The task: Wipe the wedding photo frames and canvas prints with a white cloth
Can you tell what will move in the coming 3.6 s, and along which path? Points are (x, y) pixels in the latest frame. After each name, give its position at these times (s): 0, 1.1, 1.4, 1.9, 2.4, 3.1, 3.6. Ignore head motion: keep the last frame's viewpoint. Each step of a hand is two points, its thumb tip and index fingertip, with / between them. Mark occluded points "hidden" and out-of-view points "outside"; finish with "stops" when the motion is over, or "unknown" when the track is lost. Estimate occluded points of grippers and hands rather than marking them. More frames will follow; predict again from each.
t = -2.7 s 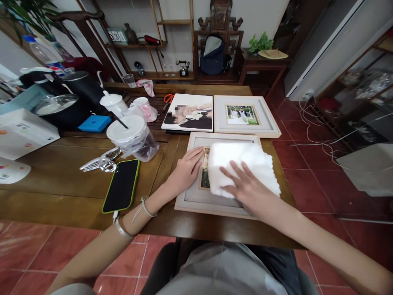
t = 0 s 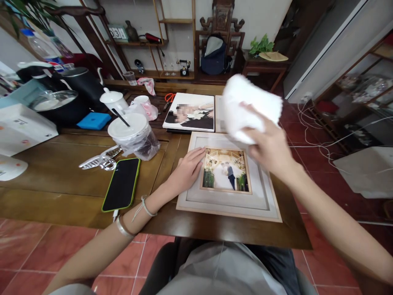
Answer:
white cloth: (250, 109) (281, 140) (260, 126) (250, 172) (256, 137) (227, 192) (248, 202)
framed wedding photo with golden backdrop: (226, 172) (226, 172) (226, 172) (226, 172) (226, 172) (229, 169) (231, 179)
left hand: (203, 162)/(211, 152) (203, 161)/(210, 151) (203, 162)/(210, 151) (203, 161)/(210, 152) (200, 160)/(207, 150) (191, 150)/(189, 143) (200, 157)/(194, 150)
right hand: (252, 142)/(236, 138) (295, 140)/(283, 146) (265, 148)/(244, 140) (248, 197)/(227, 190) (272, 168)/(249, 151) (245, 216)/(215, 224) (253, 225)/(241, 227)

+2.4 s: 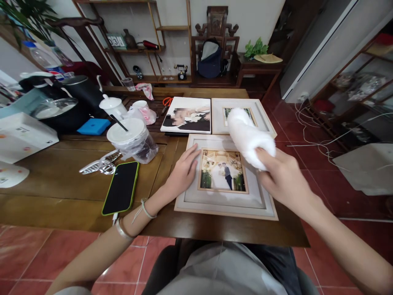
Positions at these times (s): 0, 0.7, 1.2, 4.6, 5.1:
white cloth: (249, 138) (222, 191) (245, 201) (294, 221) (294, 221)
framed wedding photo with golden backdrop: (223, 173) (224, 170) (225, 178) (256, 110) hidden
framed wedding photo with green garden: (240, 116) (240, 116) (240, 116) (216, 183) (212, 177)
left hand: (197, 161)/(203, 151) (187, 152)/(186, 145) (196, 159)/(191, 152) (170, 210)/(167, 209) (173, 202)/(174, 198)
right hand: (265, 166)/(243, 151) (241, 215)/(212, 224) (249, 223)/(238, 226) (285, 106)/(280, 108) unknown

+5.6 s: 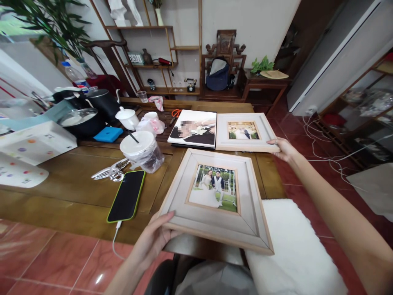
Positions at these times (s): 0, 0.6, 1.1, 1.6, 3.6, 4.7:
white cloth: (292, 247) (292, 247) (292, 247) (292, 247) (305, 205) (277, 196)
framed wedding photo with green garden: (214, 191) (217, 188) (219, 187) (218, 186) (224, 187) (223, 184)
left hand: (176, 214)/(177, 207) (179, 208)/(180, 199) (181, 206)/(182, 200) (180, 205)/(182, 197) (191, 211)/(187, 197) (198, 178)/(203, 162)

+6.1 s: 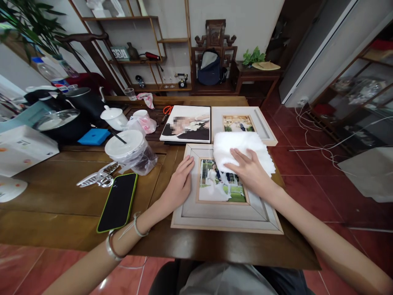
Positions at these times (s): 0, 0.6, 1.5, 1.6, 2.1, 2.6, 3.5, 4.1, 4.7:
white cloth: (243, 152) (242, 211) (242, 189) (244, 205) (272, 141) (257, 199) (247, 186) (238, 185) (274, 192)
right hand: (246, 168)/(224, 164) (256, 250)/(229, 231) (253, 212)/(222, 206) (264, 234)/(226, 228) (269, 167)/(251, 163) (265, 231)/(236, 217) (253, 216)/(228, 212) (240, 211)/(218, 208) (290, 221)/(275, 232)

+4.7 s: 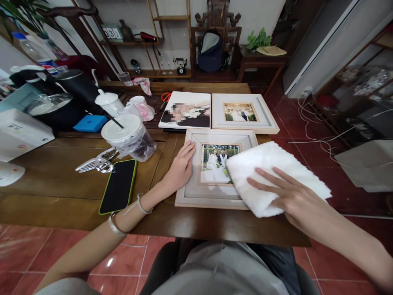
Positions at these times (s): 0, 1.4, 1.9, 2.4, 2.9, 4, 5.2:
white cloth: (273, 178) hidden (215, 131) (255, 127) (224, 174) (253, 185) (249, 168)

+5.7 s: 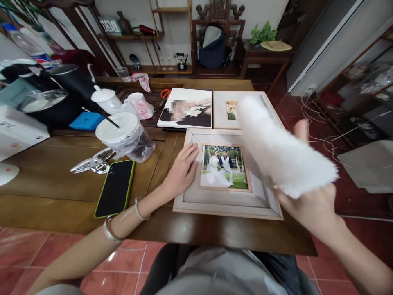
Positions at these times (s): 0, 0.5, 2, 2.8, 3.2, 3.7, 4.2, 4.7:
white cloth: (248, 150) (245, 132) (253, 178) (244, 137) (253, 187) (251, 186) (256, 146) (245, 200)

